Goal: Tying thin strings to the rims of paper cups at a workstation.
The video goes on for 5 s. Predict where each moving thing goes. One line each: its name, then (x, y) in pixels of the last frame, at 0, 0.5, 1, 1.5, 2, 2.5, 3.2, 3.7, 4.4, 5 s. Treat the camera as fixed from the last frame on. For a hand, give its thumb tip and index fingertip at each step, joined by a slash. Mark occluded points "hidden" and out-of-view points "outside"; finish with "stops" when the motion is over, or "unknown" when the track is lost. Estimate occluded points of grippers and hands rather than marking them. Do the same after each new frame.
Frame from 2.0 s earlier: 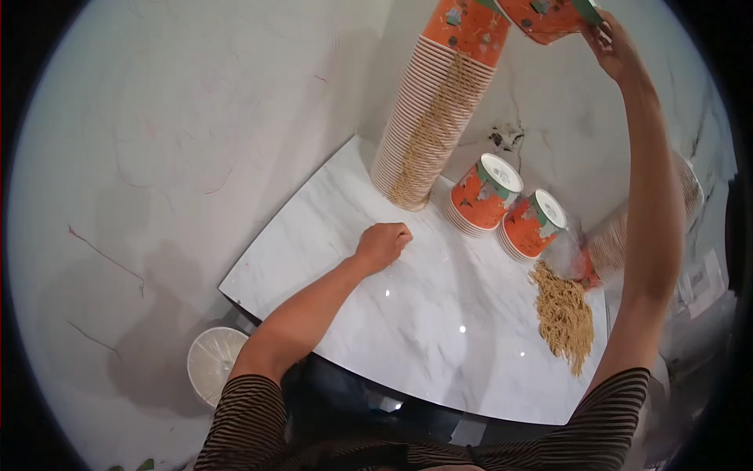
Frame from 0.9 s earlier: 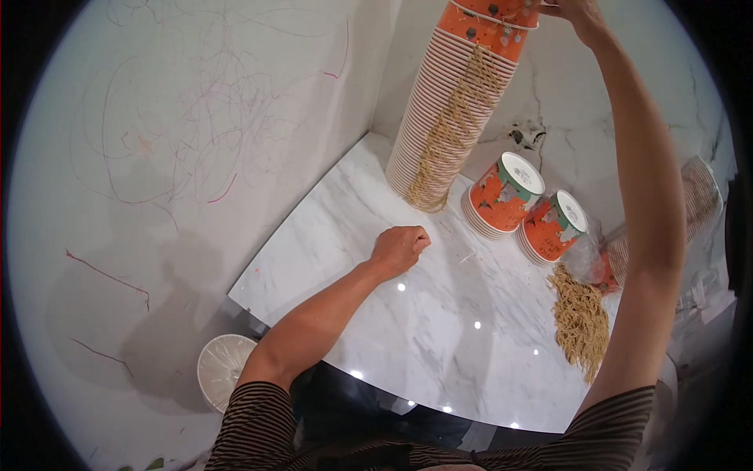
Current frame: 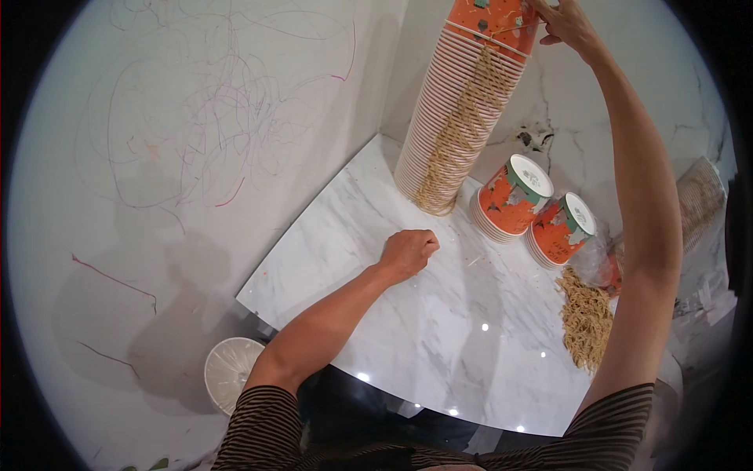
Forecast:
left hand: (432, 247)/(431, 252) (431, 246)/(433, 252) (428, 246)/(429, 253) (422, 241)/(424, 244) (419, 237)/(416, 237) (418, 235)/(414, 236) (422, 239)/(418, 241) (420, 240)/(416, 242) (427, 239)/(423, 240) (489, 257)/(493, 238)
right hand: outside (528, 7)/outside (525, 76)/(525, 84) (446, 308)/(441, 306) (448, 333)/(447, 332) (450, 333)/(447, 334) (456, 333)/(451, 333) (455, 333)/(449, 332) (471, 322)/(466, 319) (534, 199)/(542, 179)

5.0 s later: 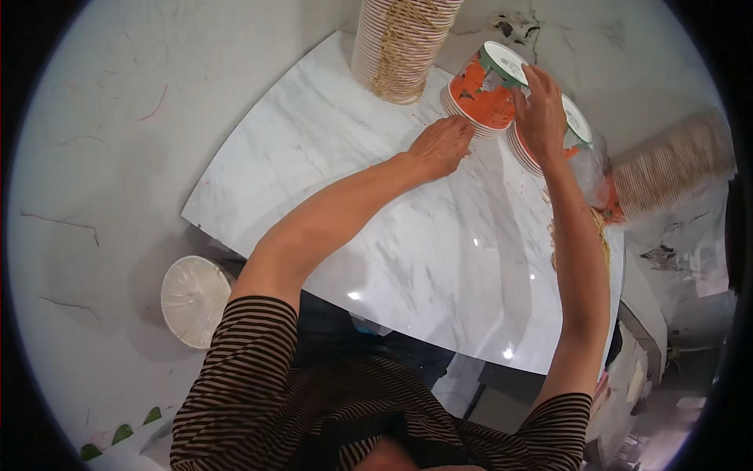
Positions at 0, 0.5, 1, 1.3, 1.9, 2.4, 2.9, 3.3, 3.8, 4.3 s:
orange paper cup: (488, 85) (488, 84) (490, 83) (491, 78) (557, 97) (517, 198) (483, 203) (490, 210) (487, 205) (487, 205)
left hand: (465, 154)/(470, 133) (471, 154)/(476, 131) (472, 149)/(476, 129) (466, 147)/(471, 130) (468, 145)/(476, 131) (483, 141)/(488, 124) (508, 268)/(534, 244) (445, 234)/(471, 241) (532, 304)/(547, 297) (574, 255)/(568, 244)
right hand: (515, 89)/(525, 69) (510, 78)/(512, 73) (510, 73)/(511, 71) (515, 66)/(515, 65) (619, 128)/(610, 119) (562, 249)/(554, 239) (509, 264)/(491, 260) (491, 302)/(483, 302) (583, 260)/(576, 264) (577, 260)/(576, 254)

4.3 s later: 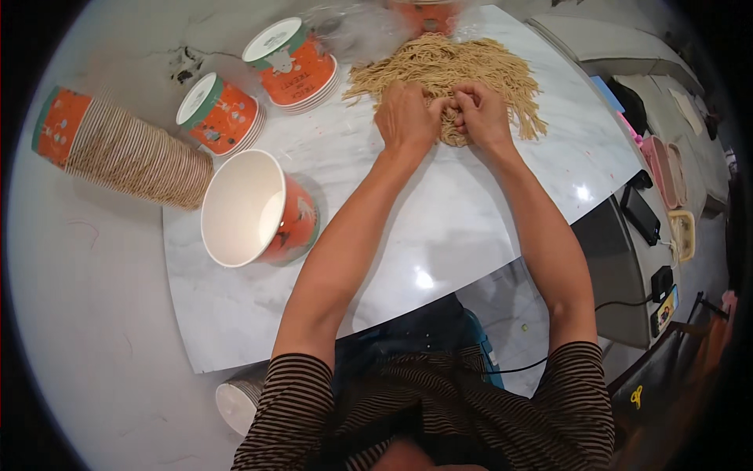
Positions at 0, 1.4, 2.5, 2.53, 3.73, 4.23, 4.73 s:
thin tan string: hidden (368, 296) (364, 253) (364, 251) (384, 223) (317, 218) (310, 219)
left hand: (441, 99)/(424, 99) (355, 287)/(362, 299) (326, 289)/(338, 297) (326, 289)/(337, 297) (323, 301)/(329, 309) (292, 238)/(272, 215) (295, 237)/(276, 214)
right hand: (457, 95)/(452, 91) (443, 104)/(428, 83) (400, 197)/(412, 207) (402, 193)/(413, 204) (363, 269)/(366, 269) (325, 225)/(329, 226) (320, 225)/(323, 223)

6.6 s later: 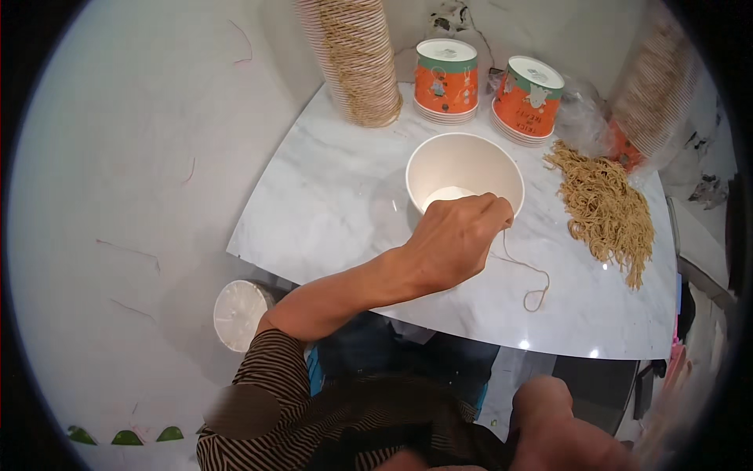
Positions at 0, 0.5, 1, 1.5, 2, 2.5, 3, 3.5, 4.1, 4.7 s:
orange paper cup: (464, 186) (467, 190) (469, 192) (470, 198) (472, 198) (479, 196) (474, 196) stops
thin tan string: (527, 266) (528, 269) (526, 269) (495, 239) (500, 246) (516, 236) (502, 238) stops
left hand: (499, 228)/(497, 222) (498, 237)/(495, 232) (495, 237)/(497, 232) (491, 229)/(494, 223) (503, 222)/(499, 219) (503, 232)/(490, 238) (505, 221)/(494, 230) (499, 218)/(504, 198) (497, 236)/(511, 213) (495, 228)/(498, 224)

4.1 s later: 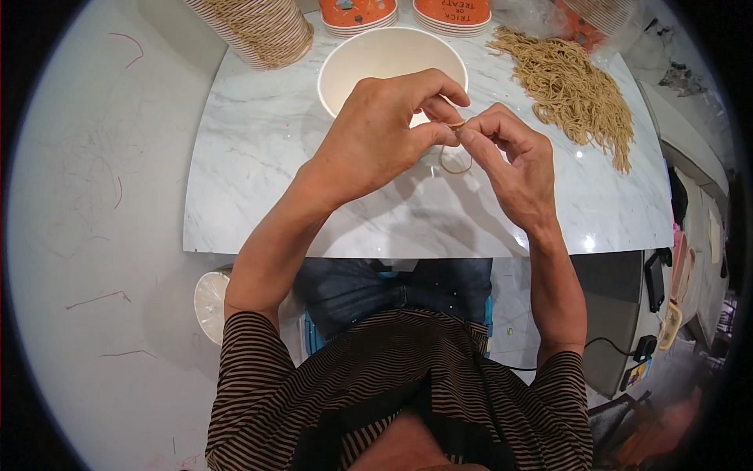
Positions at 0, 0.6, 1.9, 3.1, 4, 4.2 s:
thin tan string: (452, 132) (452, 135) (444, 130) (441, 144) stops
left hand: (446, 134)/(456, 103) (440, 125)/(444, 120) (432, 122)/(433, 120) (422, 124)/(417, 130) (440, 120)/(434, 126) (435, 121)/(431, 123)
right hand: (465, 138)/(463, 139) (455, 131)/(446, 115) (443, 132)/(440, 129) (444, 134)/(442, 125) (449, 135)/(450, 130) (452, 135)/(450, 133)

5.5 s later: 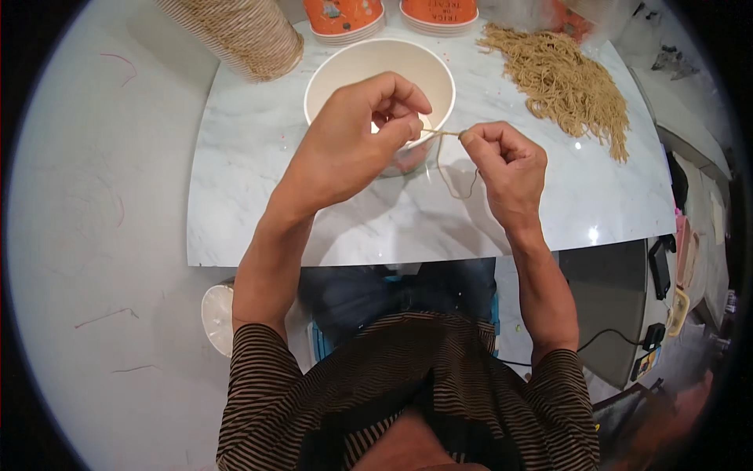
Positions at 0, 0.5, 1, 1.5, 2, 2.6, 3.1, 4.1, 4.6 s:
orange paper cup: (381, 101) (381, 101) (393, 104) (391, 108) (359, 107) (358, 124) (363, 117) (376, 97) (369, 122)
thin tan string: (440, 144) (464, 160) (488, 173) (486, 171) (459, 149) (404, 166) (453, 188) (413, 23) (435, 73)
left hand: (416, 126)/(421, 114) (438, 143)/(443, 120) (466, 171)/(457, 167) (446, 171)/(436, 160) (417, 142)/(421, 116) (390, 139)/(389, 106) (309, 161)/(326, 155) (373, 147)/(394, 126) (403, 157)/(406, 108)
right hand: (466, 137)/(464, 143) (491, 168)/(487, 172) (510, 176)/(505, 183) (513, 170)/(506, 175) (481, 161)/(480, 169) (402, 199)/(408, 210) (519, 227)/(514, 235) (509, 14)/outside (491, 86)/(449, 28)

